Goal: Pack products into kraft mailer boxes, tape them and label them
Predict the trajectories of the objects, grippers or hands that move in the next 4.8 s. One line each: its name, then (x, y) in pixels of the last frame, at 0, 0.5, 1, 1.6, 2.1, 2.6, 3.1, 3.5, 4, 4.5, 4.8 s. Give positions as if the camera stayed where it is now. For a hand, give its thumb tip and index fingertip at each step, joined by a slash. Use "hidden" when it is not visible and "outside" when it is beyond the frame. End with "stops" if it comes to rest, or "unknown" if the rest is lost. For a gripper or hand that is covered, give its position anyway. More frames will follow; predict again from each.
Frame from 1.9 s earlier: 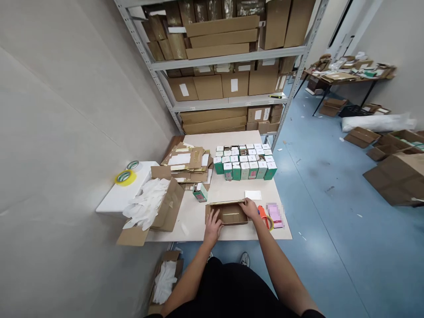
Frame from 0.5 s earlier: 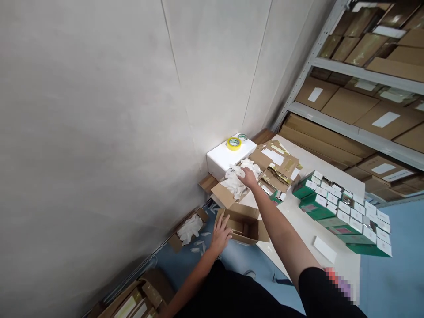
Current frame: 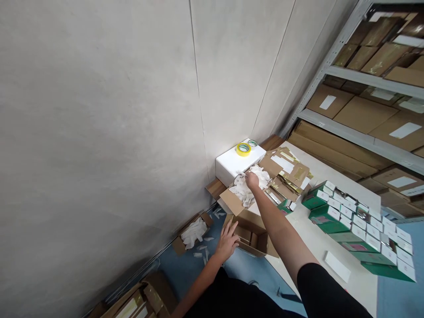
small kraft mailer box: (250, 235) (263, 237) (299, 242) (340, 256) (324, 246) (314, 235) (314, 235) (314, 235) (314, 235) (319, 244) (327, 248)
green and white product box: (287, 207) (287, 207) (287, 207) (287, 207) (287, 207) (280, 205) (279, 199) (295, 203) (309, 241) (301, 244) (303, 245)
white foam padding strips: (249, 175) (259, 171) (303, 209) (308, 250) (302, 245) (303, 244) (303, 244) hidden hidden hidden hidden
left hand: (236, 243)/(238, 243) (245, 246)/(248, 246) (274, 245)/(275, 246) (298, 250)/(300, 250) (290, 229)/(297, 227) (282, 196)/(276, 188) (279, 192)/(277, 183) (290, 189)/(287, 183) (302, 226)/(301, 215) (287, 245)/(291, 236) (292, 246)/(289, 245)
right hand: (246, 177)/(245, 177) (260, 175)/(257, 175) (315, 218)/(307, 214) (338, 255)/(334, 248) (314, 225)/(309, 222) (289, 201)/(282, 199) (283, 199)/(281, 199) (312, 210)/(309, 207) (330, 255)/(334, 255) (334, 260)/(335, 256) (335, 265)/(333, 256)

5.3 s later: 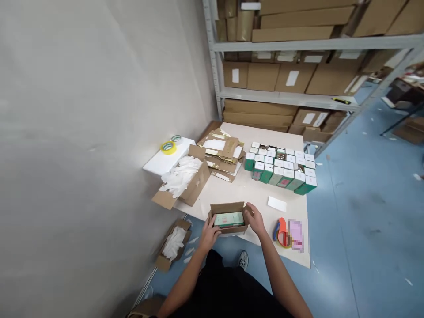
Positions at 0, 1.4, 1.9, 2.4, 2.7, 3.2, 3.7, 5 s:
small kraft mailer box: (229, 218) (177, 220) (190, 213) (224, 204) (239, 198) (231, 194) (230, 196) (234, 196)
green and white product box: (229, 219) (196, 217) (204, 211) (227, 204) (233, 201) (233, 201) (233, 201) hidden
white foam padding strips: hidden (179, 177) (182, 174) (231, 195) (235, 198) stops
left hand: (219, 229)/(220, 231) (184, 232)/(186, 232) (192, 224)/(195, 225) (219, 216)/(221, 216) (229, 209)/(231, 209) (227, 205)/(230, 198) (224, 203)/(227, 194) (225, 195)/(225, 185)
right hand: (246, 209)/(245, 202) (179, 180)/(180, 181) (186, 178)/(183, 177) (236, 201)/(232, 197) (239, 206)/(239, 198) (241, 203)/(243, 194) (245, 206)/(253, 197) (250, 206)/(256, 204)

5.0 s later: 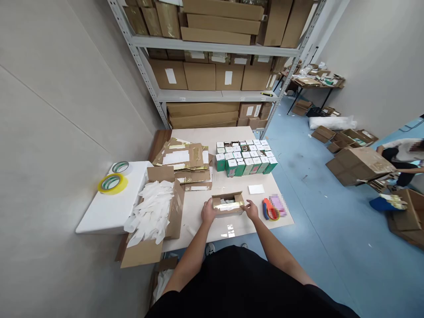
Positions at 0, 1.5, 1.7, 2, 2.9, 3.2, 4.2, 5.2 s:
orange and blue tape dispenser: (270, 209) (269, 205) (268, 206) (264, 205) (240, 202) (240, 203) (238, 204) (237, 206)
left hand: (216, 208)/(211, 198) (229, 217)/(224, 204) (227, 216)/(226, 204) (222, 215)/(227, 204) (226, 217)/(227, 205) (228, 193)/(228, 191) (226, 196)/(227, 197) (211, 206)/(212, 208)
right hand: (243, 205)/(246, 200) (263, 212)/(265, 210) (263, 213)/(264, 209) (262, 210)/(263, 210) (239, 206)/(237, 203) (239, 209)/(237, 205) (238, 204)/(241, 206) (236, 207)/(243, 207)

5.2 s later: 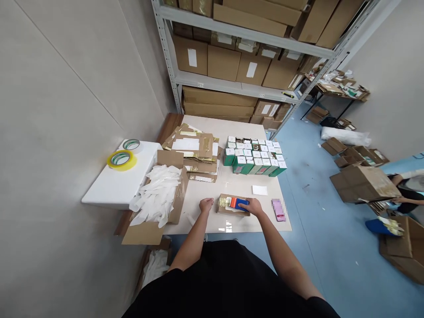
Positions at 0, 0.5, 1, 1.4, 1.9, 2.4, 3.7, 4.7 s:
orange and blue tape dispenser: (240, 204) (239, 205) (238, 202) (248, 203) (262, 207) (260, 208) (223, 195) (255, 207)
left hand: (213, 199)/(214, 201) (219, 204)/(215, 199) (227, 212)/(227, 193) (226, 212)/(225, 193) (226, 211)/(225, 193) (230, 200)/(226, 192) (217, 189)/(219, 189) (224, 192)/(224, 194)
right hand: (239, 204)/(245, 206) (239, 205)/(245, 207) (237, 202)/(244, 203) (247, 204)/(253, 202) (260, 208)/(266, 208) (260, 208)/(265, 211) (222, 194)/(229, 190) (254, 206)/(260, 210)

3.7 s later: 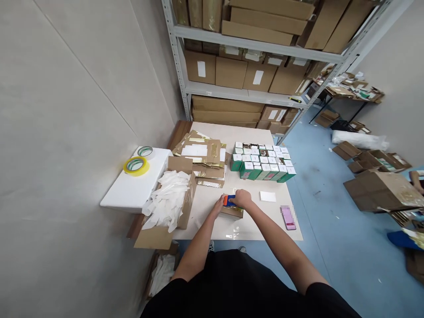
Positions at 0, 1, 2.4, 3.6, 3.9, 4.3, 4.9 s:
small kraft mailer box: (232, 208) (242, 207) (248, 211) (231, 205) (225, 206) (236, 205) hidden
orange and blue tape dispenser: (231, 201) (262, 214) (250, 207) (238, 201) (228, 199) (239, 200) (267, 206)
left hand: (225, 194)/(227, 194) (232, 197)/(232, 200) (238, 202)/(235, 200) (220, 192)/(218, 190) (219, 192)/(219, 190) (228, 192)/(227, 191) unknown
right hand: (230, 200)/(237, 195) (263, 212)/(269, 217) (249, 206)/(257, 207) (237, 199)/(245, 201) (227, 198)/(236, 197) (238, 199)/(246, 200) (267, 204)/(274, 207)

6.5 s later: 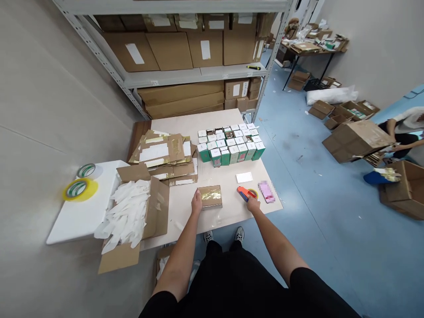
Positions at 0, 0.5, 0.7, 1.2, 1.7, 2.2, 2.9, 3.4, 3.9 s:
small kraft mailer box: (210, 197) (210, 196) (212, 196) (214, 186) stops
white adhesive label: (244, 178) (244, 178) (244, 178) (244, 178) (244, 178) (243, 175) (245, 172) (256, 168) (259, 166)
left hand: (198, 191)/(199, 189) (199, 190)/(200, 188) (202, 189)/(201, 186) (208, 196)/(205, 186) (229, 178)/(229, 174) (240, 178)/(238, 178) (239, 177)/(235, 171) (249, 170)/(241, 172) (247, 168)/(242, 170)
right hand: (249, 202)/(248, 197) (219, 196)/(220, 194) (217, 191)/(218, 196) (221, 192)/(225, 186) (244, 173)/(245, 167) (247, 183)/(245, 179) (250, 170)/(250, 174) (263, 164)/(269, 170) (273, 161)/(271, 165)

